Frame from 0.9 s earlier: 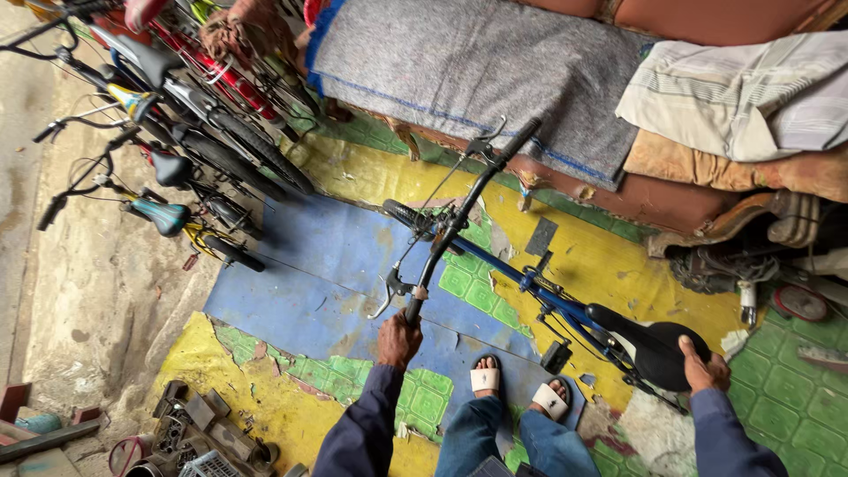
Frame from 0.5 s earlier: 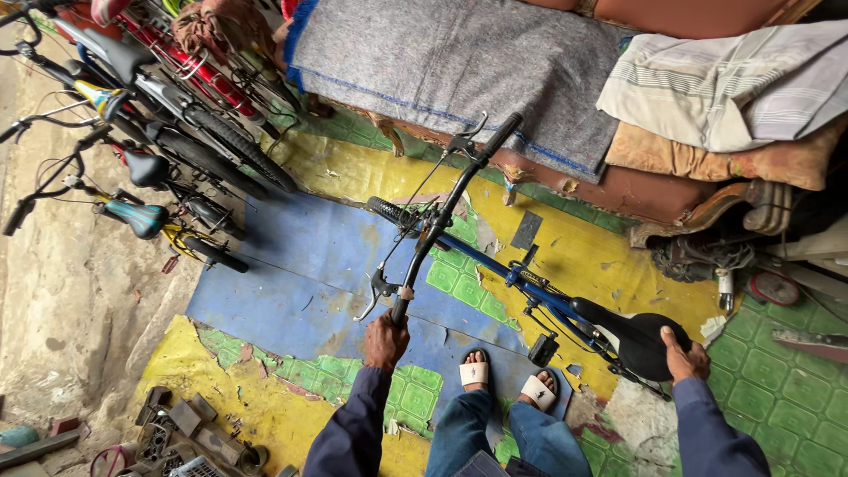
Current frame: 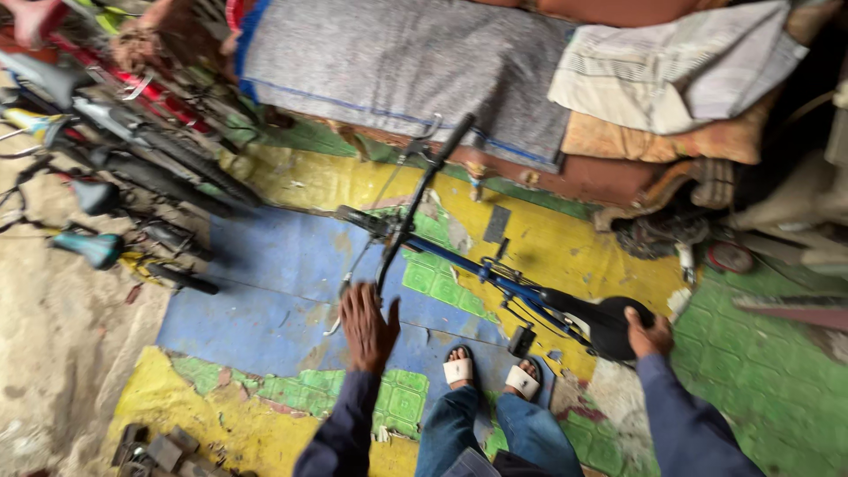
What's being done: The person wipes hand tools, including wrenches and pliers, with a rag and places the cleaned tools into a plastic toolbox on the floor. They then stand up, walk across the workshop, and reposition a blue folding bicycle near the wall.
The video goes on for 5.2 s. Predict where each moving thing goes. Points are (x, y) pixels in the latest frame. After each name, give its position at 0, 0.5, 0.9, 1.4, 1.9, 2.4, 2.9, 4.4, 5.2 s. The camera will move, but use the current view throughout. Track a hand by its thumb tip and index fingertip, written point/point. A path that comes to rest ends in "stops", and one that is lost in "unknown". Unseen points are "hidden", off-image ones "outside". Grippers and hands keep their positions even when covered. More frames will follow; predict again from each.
blue folding bicycle: (485, 273) (486, 274) (500, 285) (530, 303) (560, 324) (514, 317) (429, 318) (228, 352) (147, 389)
left hand: (396, 300)/(373, 283) (391, 263)/(380, 270) (400, 278)/(387, 288) (432, 290)/(423, 284) (481, 317)/(471, 312) (454, 313)/(442, 315) (373, 321)/(368, 327) (141, 364)/(145, 371) (59, 418)/(63, 422)
right hand: (624, 298)/(657, 300) (524, 312)/(533, 286) (548, 332)/(552, 306) (582, 352)/(588, 331) (619, 357)/(626, 334) (583, 341)/(589, 321) (504, 332)/(505, 313) (304, 330)/(301, 315) (223, 367)/(220, 354)

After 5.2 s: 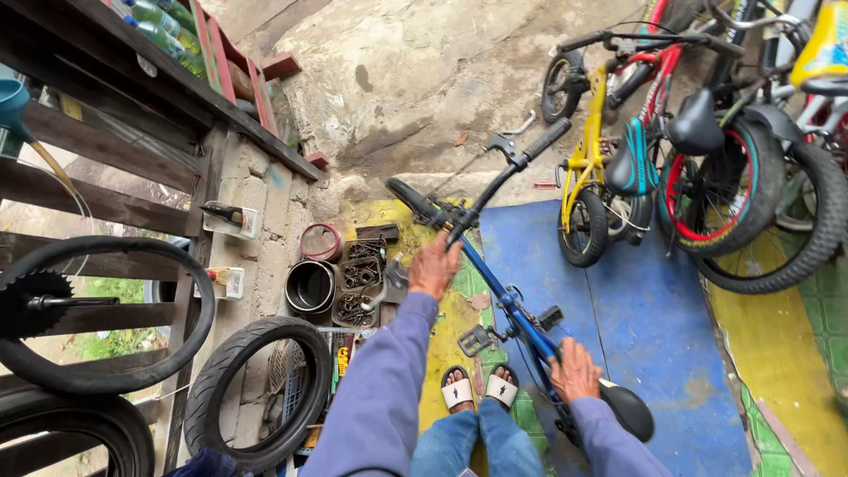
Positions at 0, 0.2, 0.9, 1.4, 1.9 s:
blue folding bicycle: (506, 301) (486, 277) (425, 214) (397, 176) (386, 156)
left hand: (460, 244)/(448, 239) (436, 218)/(425, 213) (335, 148)/(341, 139) (346, 180)/(329, 167) (418, 221)/(424, 233)
right hand: (549, 358)/(562, 347) (527, 332)/(539, 318) (467, 292)/(488, 270) (428, 242)/(448, 221) (414, 220)/(435, 195)

